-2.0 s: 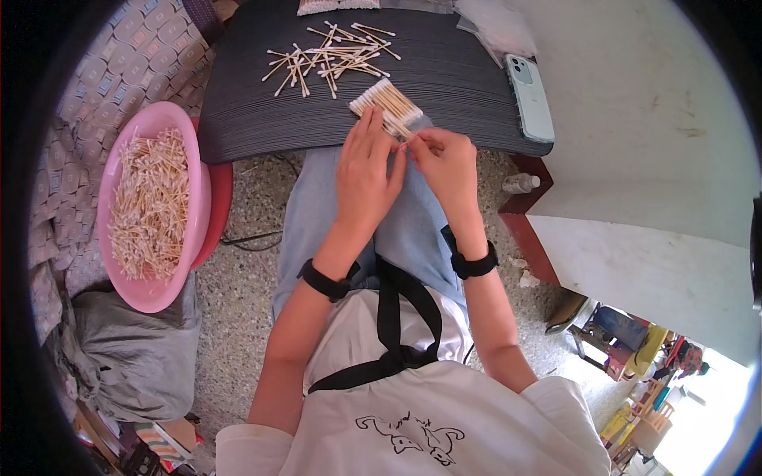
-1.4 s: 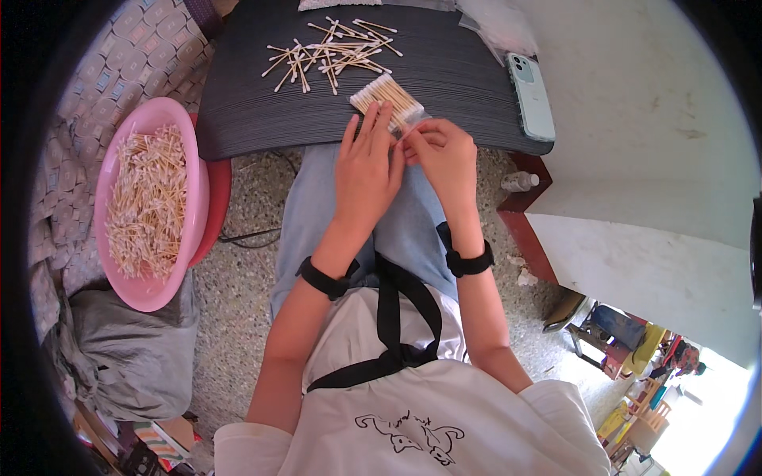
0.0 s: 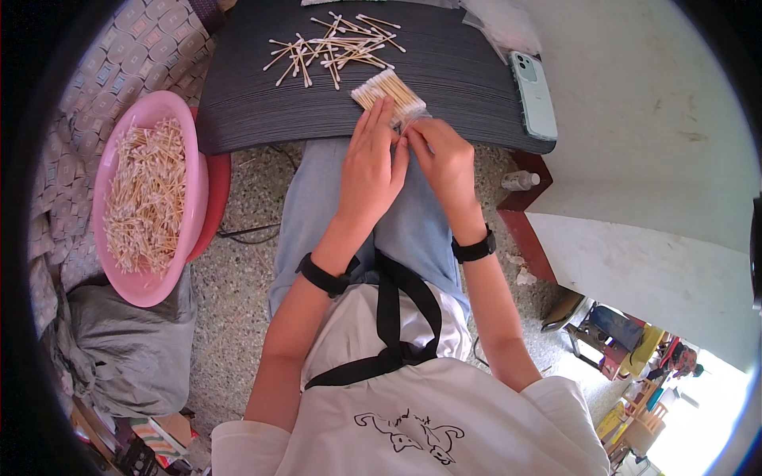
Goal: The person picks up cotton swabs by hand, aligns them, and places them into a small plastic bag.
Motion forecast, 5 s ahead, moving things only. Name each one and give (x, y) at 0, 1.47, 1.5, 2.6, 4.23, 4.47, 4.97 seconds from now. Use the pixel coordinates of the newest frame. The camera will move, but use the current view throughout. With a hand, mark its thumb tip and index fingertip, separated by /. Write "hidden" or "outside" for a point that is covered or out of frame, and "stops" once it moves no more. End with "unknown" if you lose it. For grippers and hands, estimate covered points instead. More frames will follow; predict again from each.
clear zip bag filled with cotton swabs: (389, 99) (385, 98) (384, 98) (413, 140) (408, 180) (408, 168) (398, 173)
left hand: (400, 140)/(390, 106) (398, 140)/(392, 128) (399, 140)/(393, 128) (415, 156)/(405, 127) (402, 146)/(405, 148) (390, 139)/(395, 137) (381, 143)/(380, 133)
right hand: (409, 134)/(412, 126) (409, 121)/(412, 100) (409, 121)/(412, 101) (470, 111)/(454, 92) (435, 149)/(429, 147) (439, 147)/(433, 142) (439, 148)/(432, 139)

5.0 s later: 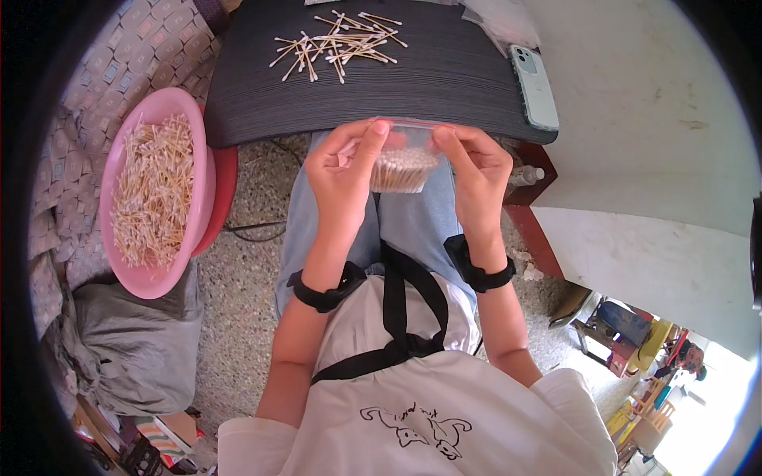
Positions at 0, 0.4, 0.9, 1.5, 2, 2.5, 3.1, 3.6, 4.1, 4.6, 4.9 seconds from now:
clear zip bag filled with cotton swabs: (404, 162) (412, 170) (404, 174) (409, 173) (407, 181) (402, 190) (405, 203) (404, 188) (398, 187) (402, 195) (399, 194)
left hand: (386, 132)/(386, 123) (407, 146)/(405, 138) (399, 145)/(396, 141) (389, 144)/(390, 134) (393, 148)/(391, 139) (397, 156)/(399, 143) (397, 161)/(397, 153) (398, 163)/(398, 153) (387, 153)/(383, 140) (398, 163)/(395, 155) (388, 157)/(386, 148)
right hand: (443, 136)/(436, 128) (420, 143)/(417, 137) (423, 148)/(422, 138) (430, 149)/(429, 141) (423, 154)/(424, 145) (421, 157)/(419, 148) (414, 158)/(413, 156) (414, 164)/(415, 155) (416, 160)/(418, 149) (412, 162)/(414, 156) (426, 158)/(424, 147)

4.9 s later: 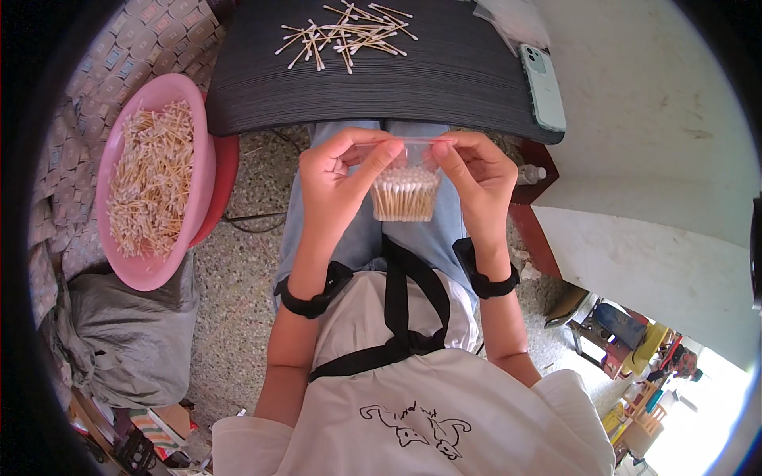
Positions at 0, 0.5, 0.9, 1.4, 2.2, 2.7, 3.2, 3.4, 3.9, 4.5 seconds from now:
clear zip bag filled with cotton swabs: (405, 188) (408, 195) (408, 188) (402, 177) (406, 132) (401, 115) (419, 70) (421, 72) (420, 82) (417, 57)
left hand: (396, 150)/(394, 141) (412, 162)/(407, 152) (402, 156)/(398, 151) (380, 131)/(391, 135) (404, 161)/(396, 142) (401, 133)/(402, 127) (413, 79)/(420, 75) (412, 79)/(420, 74) (403, 64)/(405, 70) (349, 50)/(362, 54)
right hand: (434, 152)/(432, 142) (426, 155)/(424, 148) (430, 151)/(427, 144) (428, 141)/(425, 135) (414, 164)/(419, 132) (405, 152)/(410, 124) (421, 87)/(425, 72) (431, 78)/(428, 70) (445, 64)/(432, 69) (423, 78)/(419, 69)

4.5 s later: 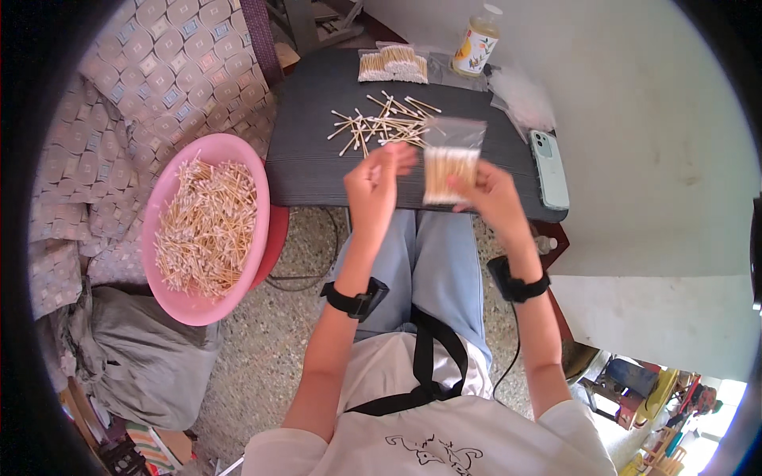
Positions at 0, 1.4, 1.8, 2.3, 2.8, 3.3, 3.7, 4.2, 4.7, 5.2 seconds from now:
clear zip bag filled with cotton swabs: (451, 165) (438, 70) stops
empty clear zip bag: hidden hidden hidden hidden (516, 110) (493, 117) (460, 190) (466, 203) (445, 211) (445, 206)
left hand: (395, 146)/(403, 147) (347, 147)/(338, 138) (348, 145)/(337, 135) (344, 143)/(339, 137) (342, 144)/(338, 138) (349, 142)/(336, 130) (458, 191)/(456, 179) (445, 218)/(447, 218) (446, 218)/(437, 228) (446, 226)/(434, 237)
right hand: (452, 174)/(449, 163) (452, 82)/(454, 77) (430, 149)/(433, 115) (531, 118)/(539, 115) (529, 114)/(531, 114) (512, 122)/(510, 109) (478, 183)/(478, 157) (483, 194)/(500, 169) (451, 234)/(453, 230) (459, 226)/(462, 224)

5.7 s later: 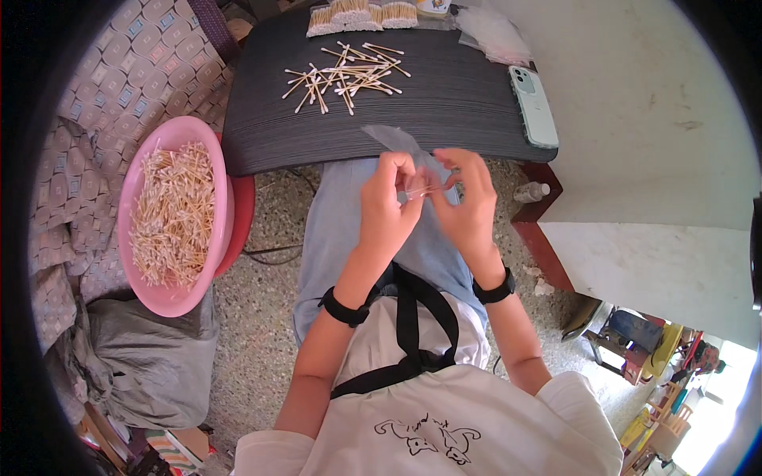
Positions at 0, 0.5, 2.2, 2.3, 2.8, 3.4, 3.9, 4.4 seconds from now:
empty clear zip bag: (406, 156) (425, 141) (460, 75) stops
bunch of loose cotton swabs: (358, 76) (358, 76) (351, 86) (356, 89) (362, 97) (376, 102) (379, 105) (382, 108)
left hand: (419, 173)/(405, 169) (400, 161)/(399, 163) (328, 104)/(326, 77) (328, 104)/(327, 77) (336, 102)/(332, 79) (342, 105)/(343, 79) (339, 110)/(335, 89) (376, 115)/(369, 83)
right hand: (436, 178)/(439, 158) (447, 175)/(452, 164) (377, 110)/(362, 80) (373, 107)/(366, 74) (373, 104)/(369, 93) (380, 113)/(370, 92) unknown

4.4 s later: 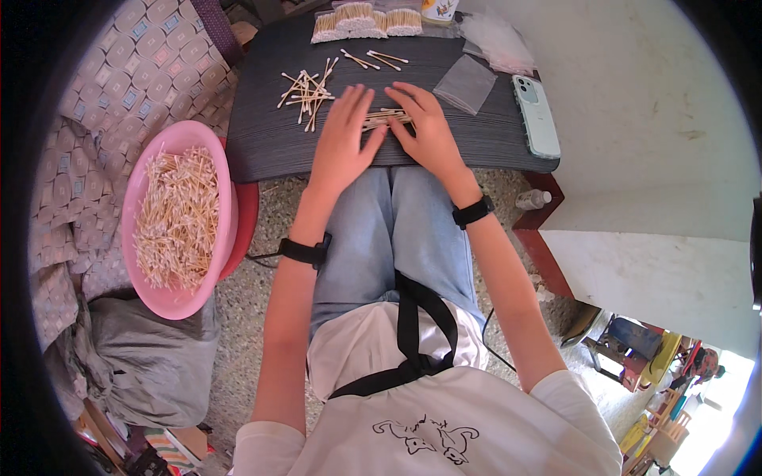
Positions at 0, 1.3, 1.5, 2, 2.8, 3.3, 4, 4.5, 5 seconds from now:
bunch of loose cotton swabs: (385, 118) (387, 121) (387, 120) (387, 120) (390, 121) (384, 117) (388, 124) (379, 101) (390, 113)
left hand: (379, 123)/(372, 91) (381, 133)/(381, 104) (388, 140)/(381, 106) (388, 145)/(380, 113) (379, 137)/(377, 119) (382, 134)/(372, 109) (383, 131)/(372, 105) (384, 112)/(369, 83) (389, 119)/(386, 92)
right hand: (389, 122)/(387, 98) (391, 144)/(387, 111) (391, 139)/(388, 107) (396, 144)/(394, 114) (409, 138)/(400, 111) (392, 127)/(393, 100) (407, 132)/(409, 117) (382, 119)/(385, 87) (397, 121)/(393, 96)

